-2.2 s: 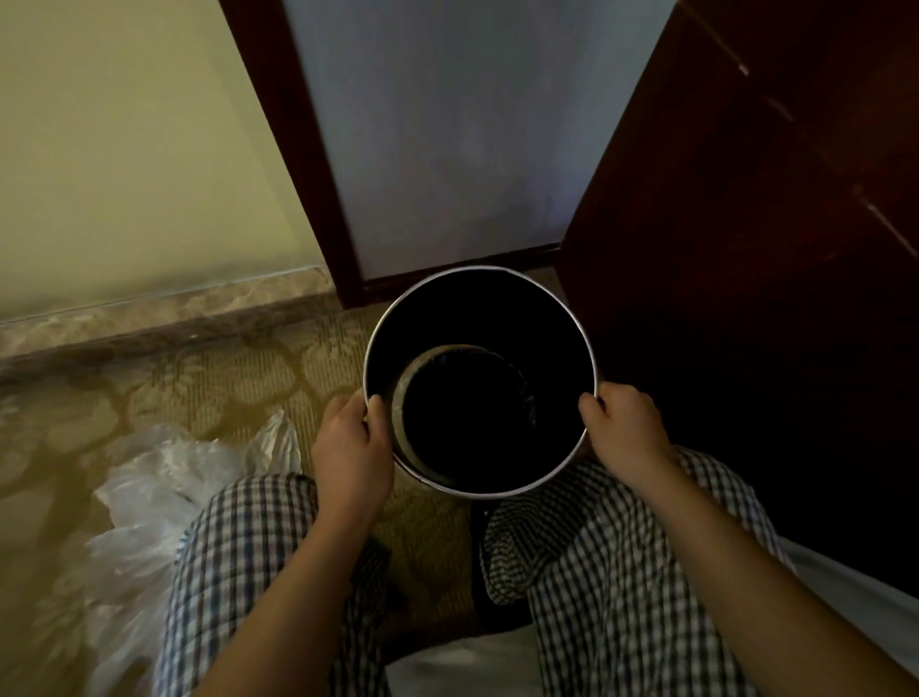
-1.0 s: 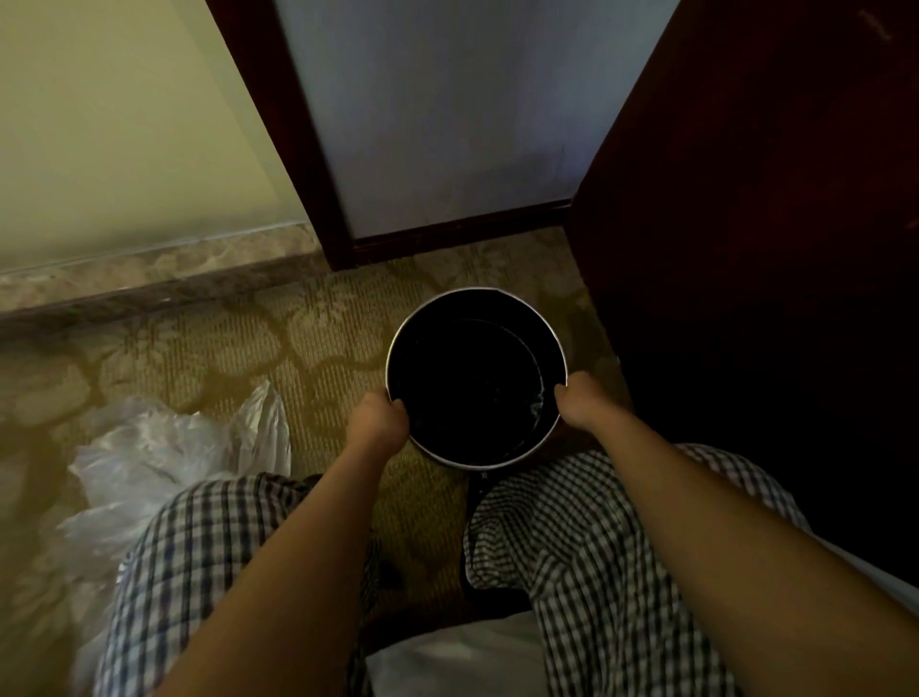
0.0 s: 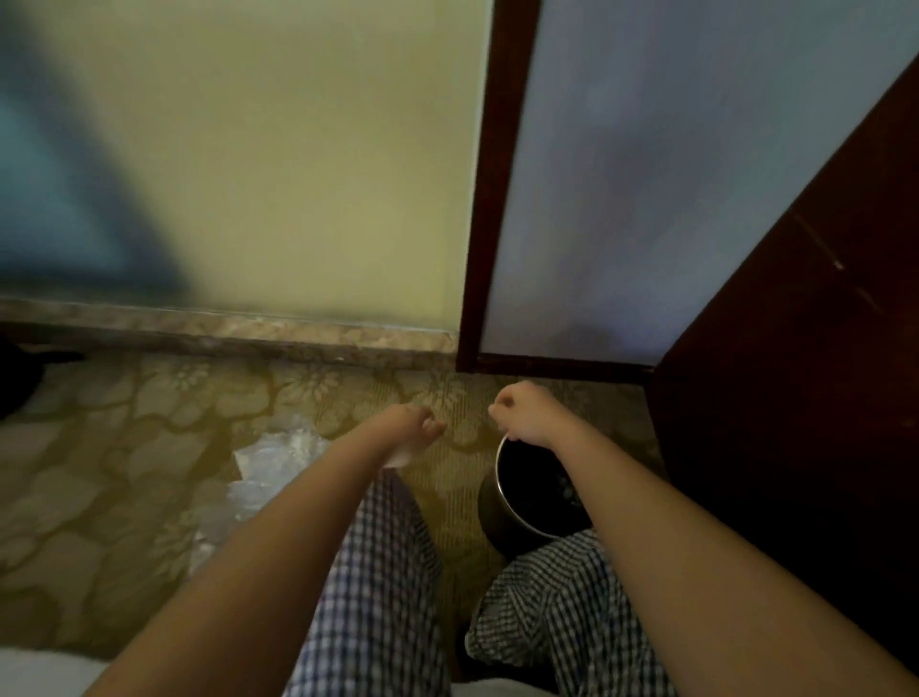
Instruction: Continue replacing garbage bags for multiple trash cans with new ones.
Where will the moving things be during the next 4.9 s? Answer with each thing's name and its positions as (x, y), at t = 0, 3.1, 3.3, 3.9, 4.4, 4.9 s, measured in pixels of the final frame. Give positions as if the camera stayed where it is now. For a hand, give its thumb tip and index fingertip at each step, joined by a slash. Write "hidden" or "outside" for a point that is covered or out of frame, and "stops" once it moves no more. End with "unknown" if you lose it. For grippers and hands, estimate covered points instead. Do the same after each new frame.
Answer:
bundle of clear plastic bags: (266, 471) (207, 370) (152, 360) outside outside outside
left hand: (445, 420)/(431, 428) (163, 309)/(202, 329) (87, 269)/(145, 314) outside outside outside
right hand: (488, 406)/(496, 425) (174, 293)/(182, 298) (116, 274)/(123, 293) outside outside outside

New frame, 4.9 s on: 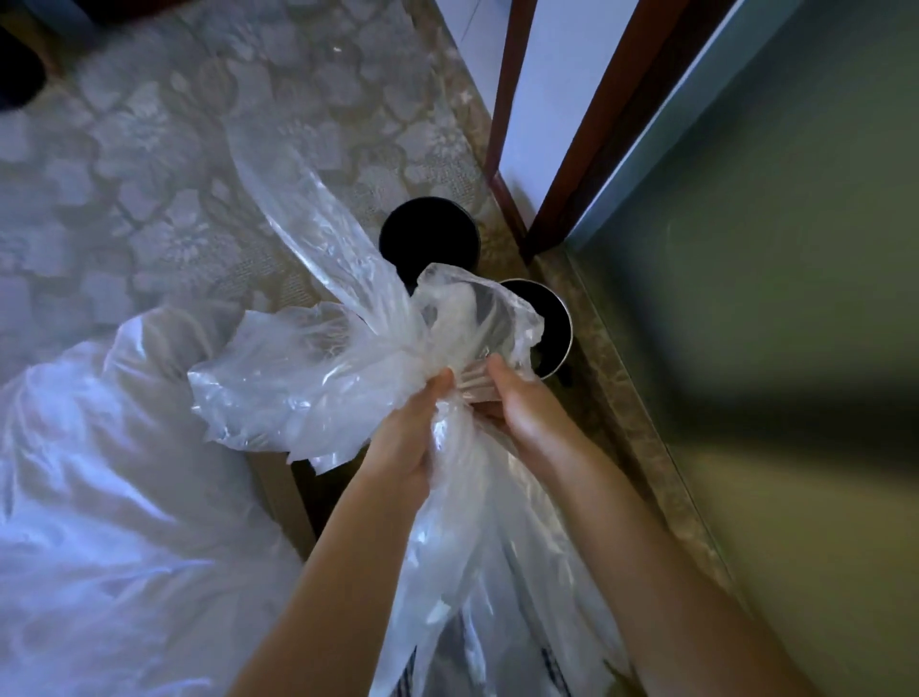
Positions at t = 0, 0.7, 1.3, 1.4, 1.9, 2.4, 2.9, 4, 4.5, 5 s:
bundle of clear plastic bags: (409, 381) (217, 170) (277, 105) (278, 93) (188, 68) (224, 78) (295, 149) (282, 178) stops
single clear garbage bag: hidden (331, 185) (376, 179) (373, 172) (309, 183) (255, 179) (304, 237) (315, 201) (228, 234) (193, 293)
left hand: (456, 373)/(464, 375) (279, 178)/(273, 195) (343, 131)/(348, 142) (340, 130)/(342, 130) (249, 95)/(256, 115) (247, 120)/(239, 127) (311, 186)/(298, 182) (265, 208)/(293, 211) (208, 253)/(191, 264) (202, 269)/(224, 302)
right hand: (488, 357)/(458, 382) (304, 120)/(320, 188) (424, 138)/(390, 142) (425, 128)/(395, 132) (402, 151)/(390, 137) (337, 122)/(344, 150) (352, 195)/(364, 206) (318, 206)/(327, 207) (252, 244)/(303, 256) (178, 315)/(194, 297)

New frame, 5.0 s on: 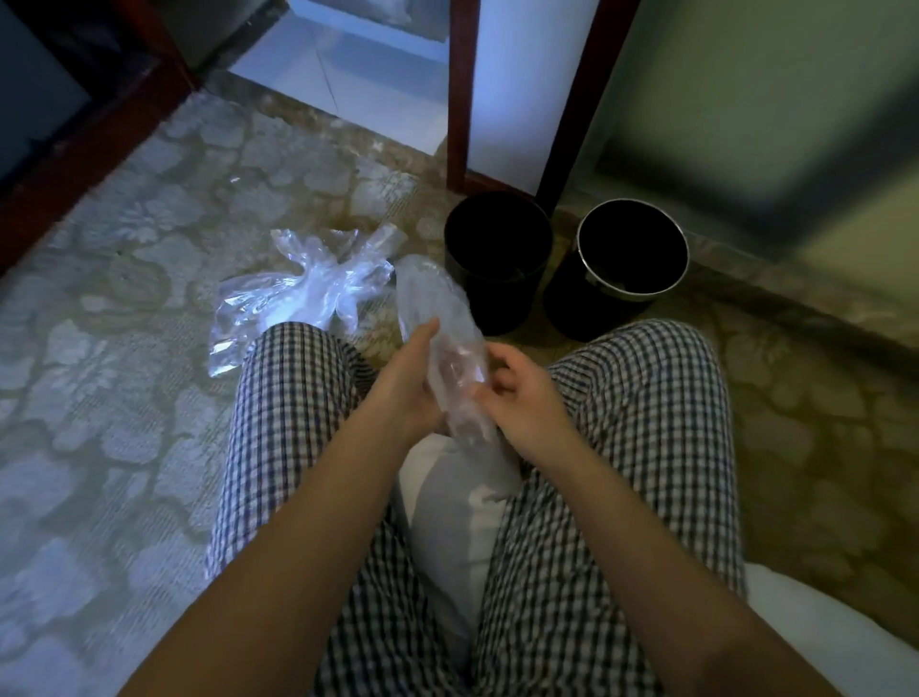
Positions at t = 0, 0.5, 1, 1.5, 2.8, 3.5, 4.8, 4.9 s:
single clear garbage bag: (449, 352) (465, 420) (406, 422) (405, 423) (419, 377) (414, 339) (478, 239) (491, 228)
left hand: (438, 321)/(476, 346) (470, 424)/(479, 417) (364, 397)/(386, 428) (402, 400)/(419, 430) (364, 377)/(380, 390) (260, 326)/(288, 350) (335, 179)/(348, 188) (358, 140)/(373, 153)
right hand: (464, 381)/(465, 349) (477, 379)/(479, 418) (435, 405)/(447, 449) (441, 408)/(441, 444) (483, 337)/(533, 282) (548, 304)/(547, 303) (595, 185)/(582, 199) (612, 166)/(594, 172)

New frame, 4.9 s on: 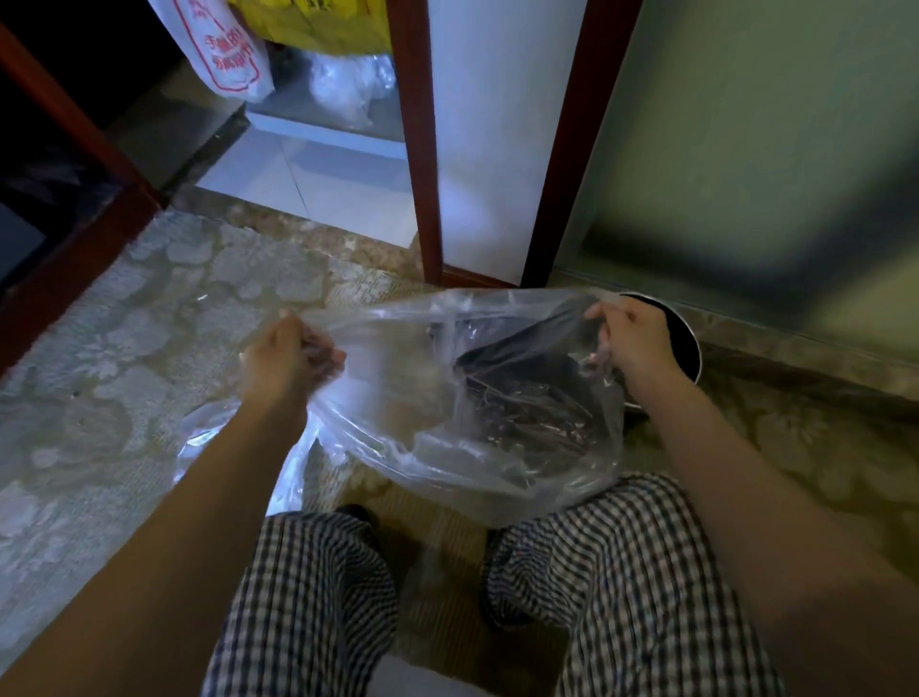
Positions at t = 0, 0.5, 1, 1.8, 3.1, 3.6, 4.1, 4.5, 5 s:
single clear garbage bag: (467, 402) (514, 334) (504, 317) (470, 357) (490, 365) (485, 377) (491, 360) (487, 365) (480, 364)
left hand: (293, 319)/(310, 338) (351, 243)/(381, 267) (364, 252)/(398, 274) (403, 330)/(390, 320) (440, 291)/(441, 306) (423, 344)/(424, 351) (460, 346)/(441, 310) (449, 350)/(431, 312) (421, 387)/(432, 391)
right hand: (604, 307)/(584, 317) (646, 249)/(617, 253) (615, 246)/(591, 250) (515, 338)/(514, 341) (535, 307)/(530, 310) (539, 319)/(540, 322) (551, 361)/(556, 355) (544, 391)/(542, 387) (530, 421)/(533, 412)

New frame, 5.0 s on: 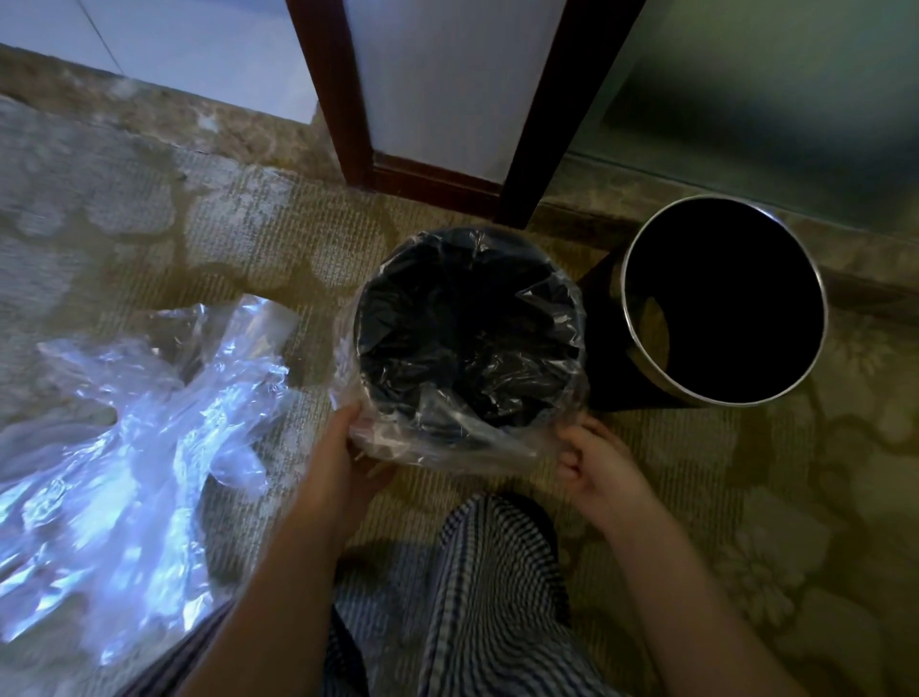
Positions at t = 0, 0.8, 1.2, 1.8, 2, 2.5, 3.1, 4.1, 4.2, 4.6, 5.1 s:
single clear garbage bag: (462, 349) (462, 342) (483, 332) (481, 318) (489, 321) (471, 345) (482, 337) (463, 355) (465, 359) (464, 338) (476, 349)
left hand: (363, 406)/(383, 412) (312, 354)/(299, 346) (343, 321)/(377, 320) (345, 322)/(379, 326) (358, 320)/(322, 301) (428, 227)/(419, 225) (405, 218)/(401, 217) (372, 409)/(387, 417) (388, 425)/(394, 429) (356, 389)/(364, 386) (424, 399)/(401, 441)
right hand: (553, 436)/(559, 423) (604, 385)/(617, 379) (406, 315)/(393, 325) (413, 328)/(404, 337) (470, 315)/(457, 311) (468, 348)/(475, 331) (562, 244)/(560, 242) (562, 423)/(568, 416) (555, 451)/(552, 453) (573, 409)/(561, 398) (645, 415)/(630, 417)

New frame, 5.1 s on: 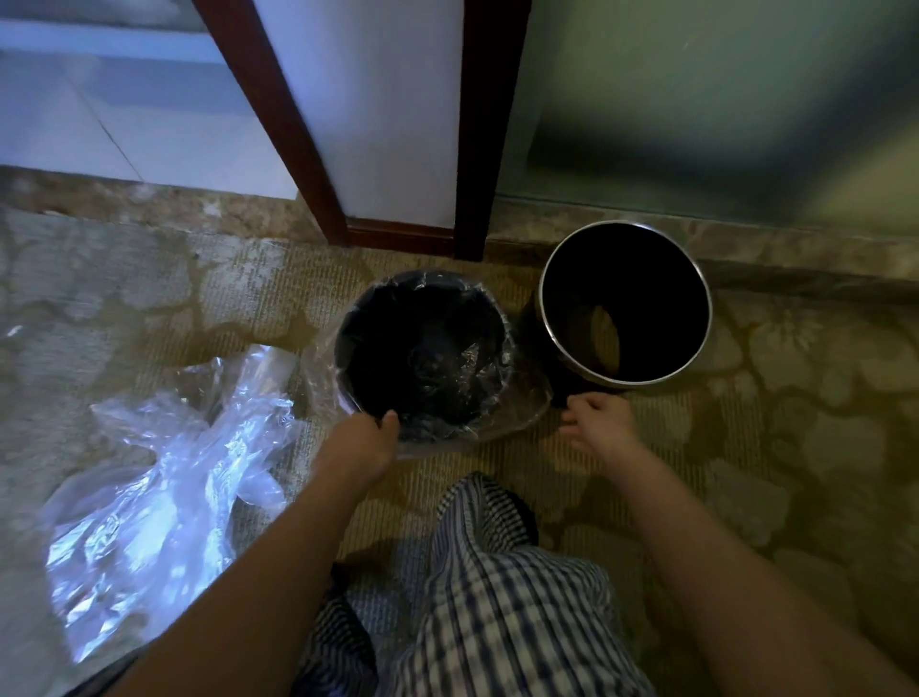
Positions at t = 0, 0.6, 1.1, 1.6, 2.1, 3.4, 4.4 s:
black trash can shell with silver rim: (622, 306) (624, 308) (631, 309) (712, 264) (429, 315) (385, 285) (397, 300)
left hand: (390, 404)/(378, 441) (580, 334)/(559, 343) (572, 338)/(557, 344) (588, 246)/(562, 239) (188, 334)/(187, 401) (205, 304)/(215, 369) (259, 338)/(271, 395)
right hand: (569, 399)/(562, 403) (665, 364)/(660, 382) (689, 380)/(677, 393) (888, 345)/(838, 366) (650, 293)/(660, 366) (551, 251)/(567, 311) (539, 258)/(552, 301)

